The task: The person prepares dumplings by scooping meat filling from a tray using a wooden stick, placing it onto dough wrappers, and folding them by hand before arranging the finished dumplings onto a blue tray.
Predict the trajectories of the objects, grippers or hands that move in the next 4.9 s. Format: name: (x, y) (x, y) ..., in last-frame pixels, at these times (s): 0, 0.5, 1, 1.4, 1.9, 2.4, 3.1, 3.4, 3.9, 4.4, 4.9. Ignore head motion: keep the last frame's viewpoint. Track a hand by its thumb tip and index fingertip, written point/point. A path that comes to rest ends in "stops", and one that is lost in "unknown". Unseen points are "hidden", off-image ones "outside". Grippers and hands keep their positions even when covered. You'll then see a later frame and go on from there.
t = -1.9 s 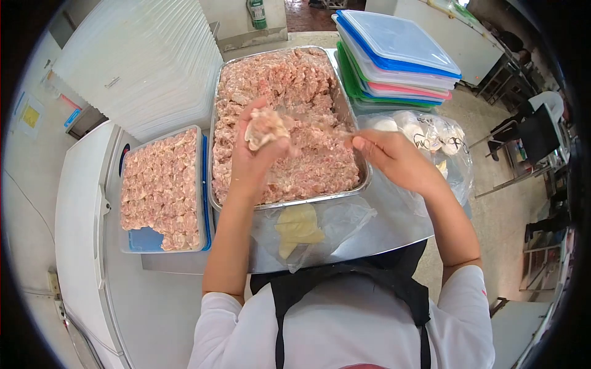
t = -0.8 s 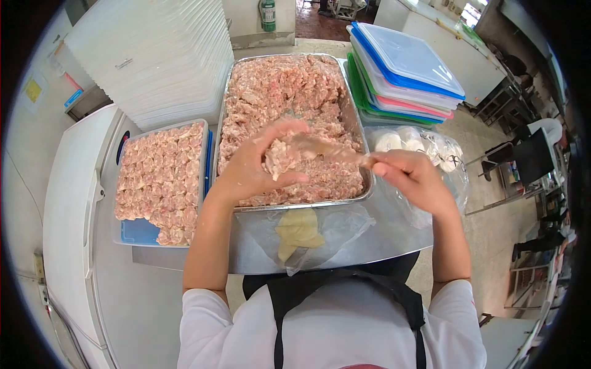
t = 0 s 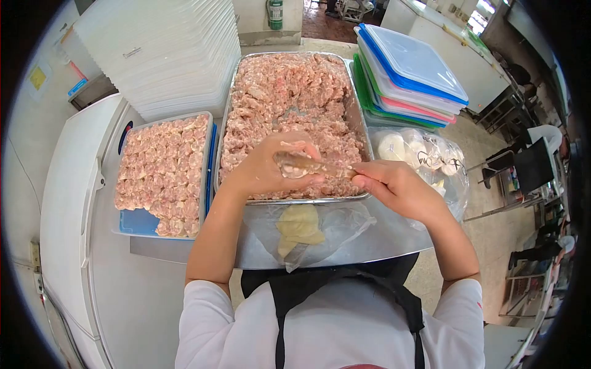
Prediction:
wooden stick: (319, 167) (322, 144) (326, 142) (323, 143) (322, 144) (321, 143) (321, 144) (319, 144) (318, 146) stops
meat-filled dumpling: (295, 165) (280, 156) (147, 195) (138, 212) (135, 217) (129, 217) (126, 218) (126, 218) (128, 216) (129, 215) (150, 222)
left hand: (317, 185)/(315, 154) (304, 173)/(295, 142) (156, 206)/(144, 183) (146, 220)/(126, 195) (141, 223)/(122, 199) (133, 218)/(118, 195) (151, 219)/(133, 190) (157, 220)/(136, 185) (130, 222)/(112, 199) (135, 222)/(115, 198) (150, 232)/(138, 195)
right hand: (361, 179)/(359, 168) (369, 160)/(370, 150) (350, 163)/(344, 164) (351, 164)/(344, 165) (349, 164)/(344, 166) stops

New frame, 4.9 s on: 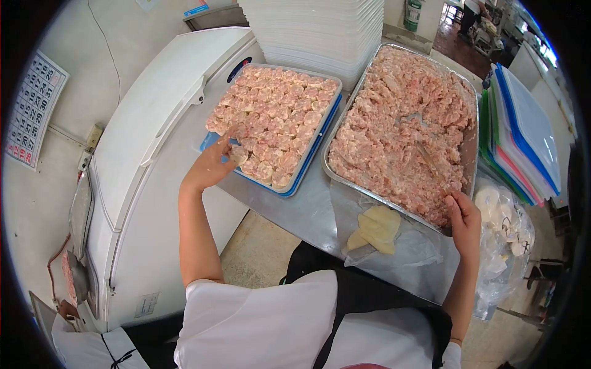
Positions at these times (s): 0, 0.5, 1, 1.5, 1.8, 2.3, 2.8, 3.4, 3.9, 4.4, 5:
wooden stick: (431, 165) (432, 165) (432, 169) (437, 168) (438, 170) (437, 164) (438, 169) (452, 156) (441, 183) (454, 136) (490, 192)
round dough wrapper: (380, 223) (380, 223) (380, 223) (380, 223) (392, 230) (392, 247) (402, 235) (398, 206) (384, 141) (414, 168) (434, 211)
left hand: (234, 164)/(238, 125) (226, 162)/(237, 131) (239, 130)/(252, 99) (266, 107)/(280, 82) (384, 253)/(398, 247) (393, 246)/(396, 238) (386, 244)/(389, 236) (394, 185)/(399, 187) (380, 119)/(398, 116) (414, 147)/(432, 146) (448, 200)/(449, 198)
right hand: (449, 199)/(449, 198) (449, 200)/(448, 198) (448, 200)/(449, 197) (448, 200)/(449, 197) (450, 198)/(450, 197) (449, 200)/(449, 199) (449, 199)/(447, 196) (461, 190)/(458, 182) (455, 198)/(463, 204) (460, 174)/(463, 168) (473, 226)/(466, 226)

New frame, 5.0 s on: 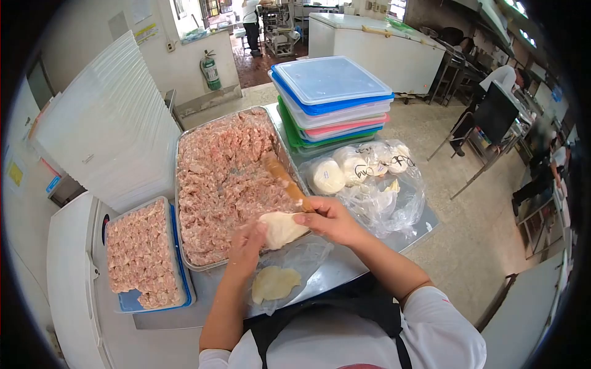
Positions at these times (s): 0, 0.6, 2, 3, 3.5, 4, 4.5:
wooden stick: (288, 184) (308, 180) (256, 211) (256, 204) (271, 221) (242, 198) (227, 205)
round dough wrapper: (282, 229) (290, 229) (200, 230) (200, 233) (201, 226) (217, 199) (208, 202)
left hand: (264, 222)/(271, 217) (278, 229)/(265, 226) (173, 230)/(189, 222) (178, 232)/(190, 227) (176, 224)/(186, 213) (179, 204)/(203, 183) (169, 204)/(193, 190)
right hand: (295, 219)/(295, 222) (305, 222)/(313, 220) (279, 210)/(285, 206) (274, 203)/(278, 201) (281, 222)/(289, 226) (267, 202)/(263, 193) (255, 205)/(253, 192)

